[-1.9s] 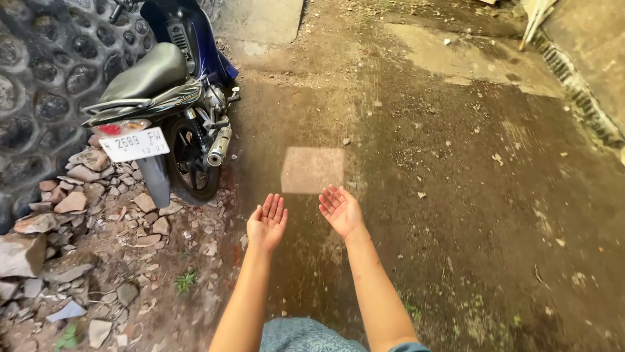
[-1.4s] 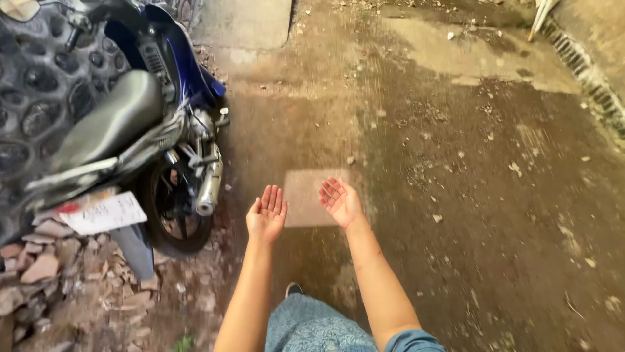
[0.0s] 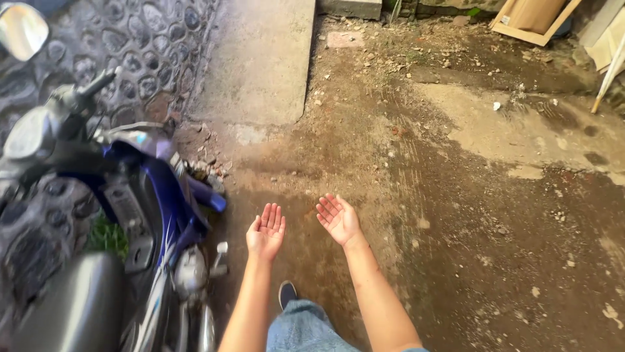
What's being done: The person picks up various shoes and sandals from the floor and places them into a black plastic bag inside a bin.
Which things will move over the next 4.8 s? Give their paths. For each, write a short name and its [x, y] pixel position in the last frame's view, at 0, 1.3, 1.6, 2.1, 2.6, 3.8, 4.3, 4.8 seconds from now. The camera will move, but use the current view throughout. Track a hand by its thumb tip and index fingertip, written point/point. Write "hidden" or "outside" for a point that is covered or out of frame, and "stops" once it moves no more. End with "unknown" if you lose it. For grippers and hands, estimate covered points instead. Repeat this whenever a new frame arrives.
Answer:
left hand: [259, 217]/[269, 204] [251, 41]/[257, 35] [252, 25]/[257, 19] outside outside outside outside outside
right hand: [338, 196]/[329, 195] [302, 26]/[296, 28] [291, 10]/[286, 11] outside outside outside outside outside

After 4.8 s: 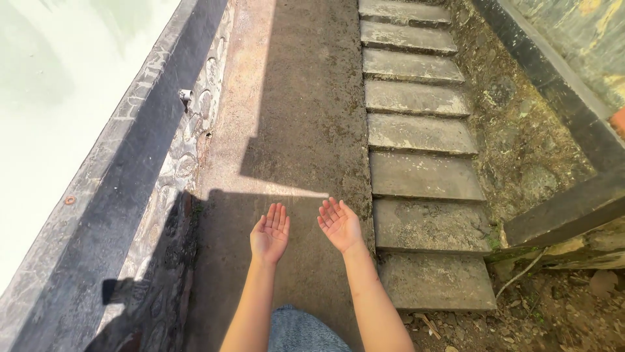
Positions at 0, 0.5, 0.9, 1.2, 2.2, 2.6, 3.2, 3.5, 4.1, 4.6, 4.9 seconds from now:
left hand: [264, 216]/[274, 204] [268, 136]/[277, 128] [287, 62]/[296, 57] [291, 23]/[299, 17] outside outside outside outside outside outside outside
right hand: [341, 202]/[332, 199] [337, 126]/[329, 125] [346, 54]/[337, 54] [350, 14]/[342, 15] outside outside outside outside outside outside outside

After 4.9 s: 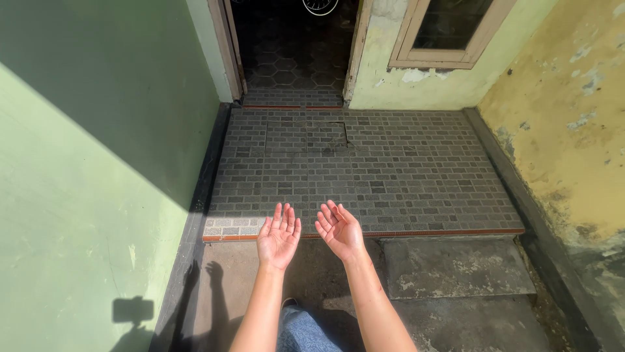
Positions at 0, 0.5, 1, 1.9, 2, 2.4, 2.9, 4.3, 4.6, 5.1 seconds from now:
left hand: [268, 217]/[279, 205] [245, 120]/[255, 110] [279, 52]/[290, 45] outside outside outside outside outside outside outside
right hand: [340, 205]/[330, 203] [324, 113]/[315, 113] [338, 49]/[330, 49] outside outside outside outside outside outside outside

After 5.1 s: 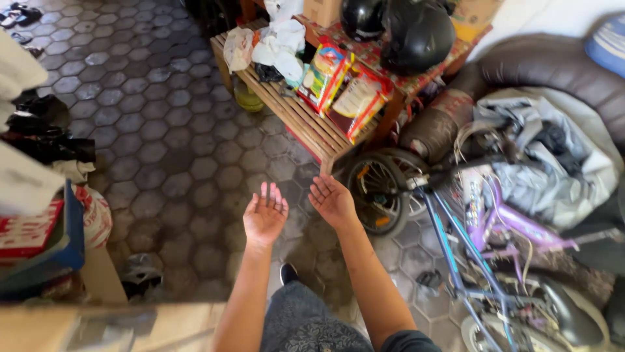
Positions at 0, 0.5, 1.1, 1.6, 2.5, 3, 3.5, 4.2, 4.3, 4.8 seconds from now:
left hand: [255, 193]/[264, 184] [210, 123]/[215, 114] [188, 54]/[192, 46] [180, 29]/[185, 23] [217, 39]/[225, 41] [231, 57]/[239, 61] [236, 48]/[243, 52] outside outside outside
right hand: [332, 177]/[322, 175] [279, 100]/[271, 99] [243, 38]/[235, 38] [226, 21]/[219, 22] [255, 68]/[256, 70] [266, 75]/[268, 78] [263, 46]/[267, 43] outside outside outside

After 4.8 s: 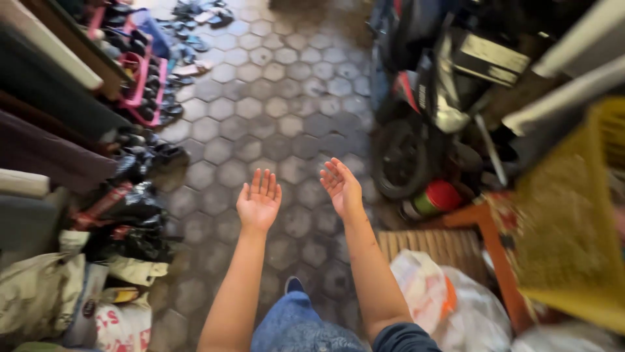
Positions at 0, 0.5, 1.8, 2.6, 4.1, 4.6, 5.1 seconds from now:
left hand: [246, 183]/[258, 170] [192, 124]/[201, 110] outside outside outside outside outside
right hand: [342, 165]/[334, 160] [276, 88]/[270, 87] outside outside outside outside outside

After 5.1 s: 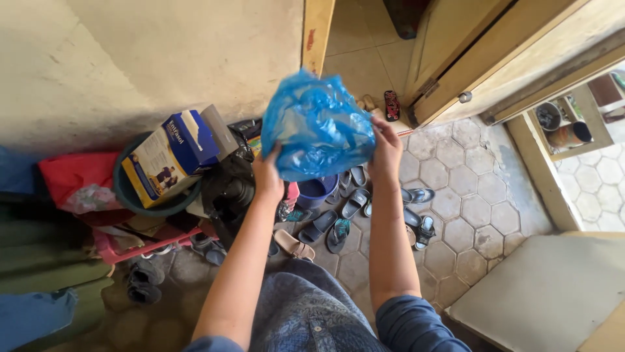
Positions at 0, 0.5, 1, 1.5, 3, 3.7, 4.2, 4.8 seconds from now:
blue plastic bag: [317, 127] [309, 177] [262, 108] [256, 114] [269, 115] stops
black plastic bag: [233, 194] [233, 194] [233, 194] [244, 197] [269, 187] [251, 184] [250, 195] [261, 237]
left hand: [277, 143]/[280, 138] [305, 176]/[307, 163] [244, 196]/[211, 174] [204, 196]/[199, 192] [249, 214]/[244, 214] [235, 226]/[241, 231] [237, 244]/[240, 244] [219, 246]/[229, 251]
right hand: [371, 127]/[370, 120] [307, 169]/[302, 150] [260, 130]/[251, 111] [244, 127]/[235, 116] [260, 202]/[254, 204] [235, 234]/[229, 227] [231, 250]/[230, 241] [251, 277]/[249, 250]

